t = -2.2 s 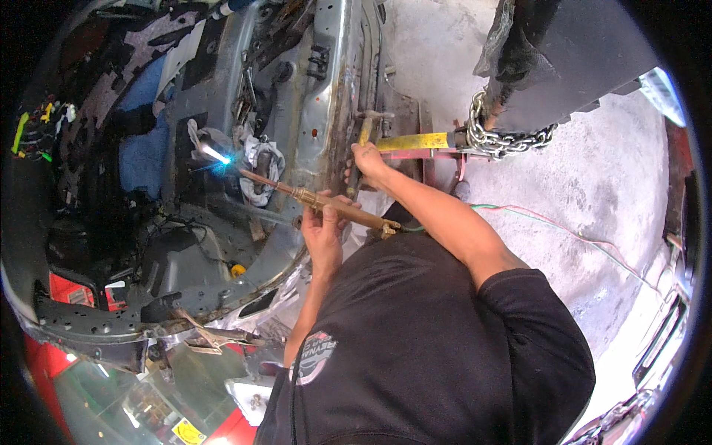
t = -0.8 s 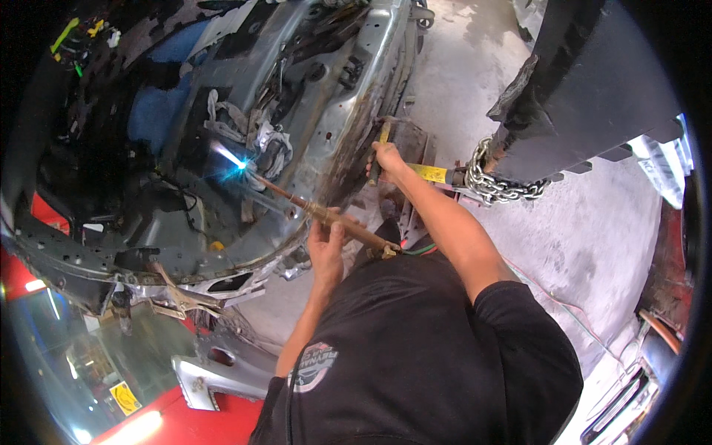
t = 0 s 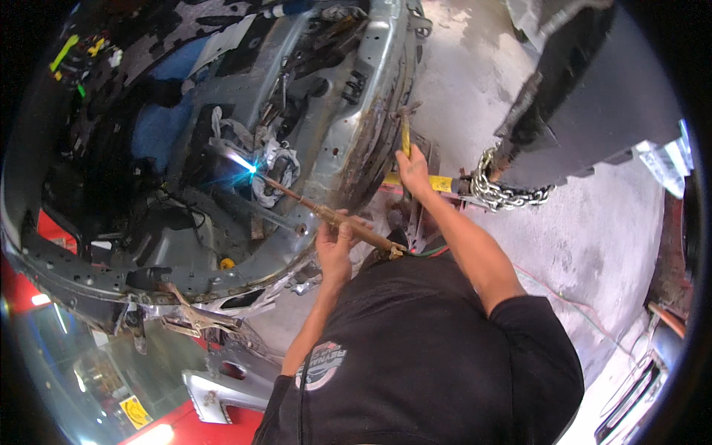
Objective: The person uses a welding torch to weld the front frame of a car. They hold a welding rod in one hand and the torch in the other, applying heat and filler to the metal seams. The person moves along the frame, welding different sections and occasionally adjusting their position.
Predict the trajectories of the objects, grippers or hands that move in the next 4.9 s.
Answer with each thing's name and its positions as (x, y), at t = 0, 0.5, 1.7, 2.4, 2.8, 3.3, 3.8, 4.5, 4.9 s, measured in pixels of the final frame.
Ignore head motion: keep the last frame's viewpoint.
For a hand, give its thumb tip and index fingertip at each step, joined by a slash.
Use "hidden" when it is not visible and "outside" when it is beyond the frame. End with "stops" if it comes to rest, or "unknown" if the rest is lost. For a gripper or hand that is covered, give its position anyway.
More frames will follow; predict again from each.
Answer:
brass welding torch: (336, 218) (341, 211) (441, 192) (460, 194) (443, 191) (479, 220) (518, 231) (532, 261) (580, 261)
yellow-handled hammer with black grip: (406, 145) (332, 146) (332, 153) stops
thin welding rod: hidden hidden hidden hidden (284, 220) (319, 237) hidden hidden hidden
left hand: (347, 223)/(347, 211) (351, 216)/(351, 205) (423, 187)/(426, 183) (267, 205)/(259, 199) (261, 203)/(259, 199) (302, 230)/(310, 229) (355, 285)/(355, 287) (387, 286)/(385, 291) (395, 261)/(395, 264)
right hand: (399, 150)/(402, 151) (342, 163)/(336, 144) (478, 256)/(471, 209) (479, 259)/(482, 214) (463, 256)/(467, 215) (507, 268)/(498, 231) (541, 279)/(531, 245) (553, 302)/(546, 269) (586, 303)/(588, 275)

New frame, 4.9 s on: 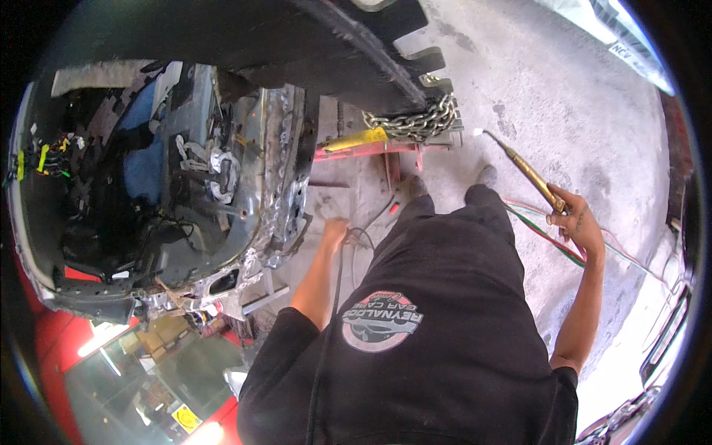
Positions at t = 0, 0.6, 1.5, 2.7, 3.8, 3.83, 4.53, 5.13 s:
brass welding torch: (530, 174) (561, 56) (419, 30) (332, 27) (362, 57) (363, 59) (384, 72) (384, 71)
left hand: (348, 221)/(351, 225) (421, 208)/(422, 215) (459, 181)/(461, 184) (504, 98)/(504, 104) (460, 82)/(453, 81) (460, 83)/(454, 82) (466, 76)/(459, 81) (458, 72)/(448, 79)
right hand: (552, 224)/(548, 189) (600, 112)/(587, 81) (478, 31)/(453, 21) outside/(343, 5) (393, 18)/(371, 26) (394, 19)/(372, 27) (401, 27)/(392, 39) (399, 28)/(386, 41)

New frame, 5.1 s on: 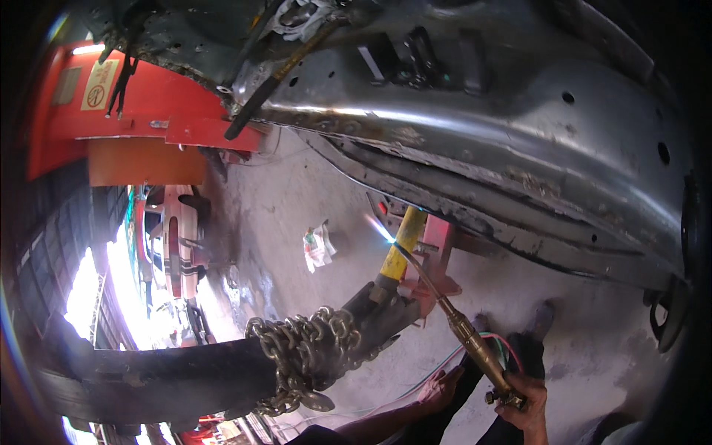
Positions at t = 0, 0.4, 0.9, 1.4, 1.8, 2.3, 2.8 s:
brass welding torch: (467, 334) (457, 336) (450, 337) (446, 325) (446, 335) (452, 332) (375, 333)
left hand: (454, 386)/(461, 368) (454, 383)/(460, 365) (457, 368)/(464, 349) (453, 378)/(462, 361) (452, 383)/(458, 367) (456, 391)/(461, 371) (468, 395)/(469, 374)
right hand: (497, 409)/(503, 376) (491, 412)/(494, 381) (495, 396)/(491, 359) (485, 400)/(486, 363) (468, 414)/(480, 374) (450, 434)/(473, 383) outside/(418, 402)

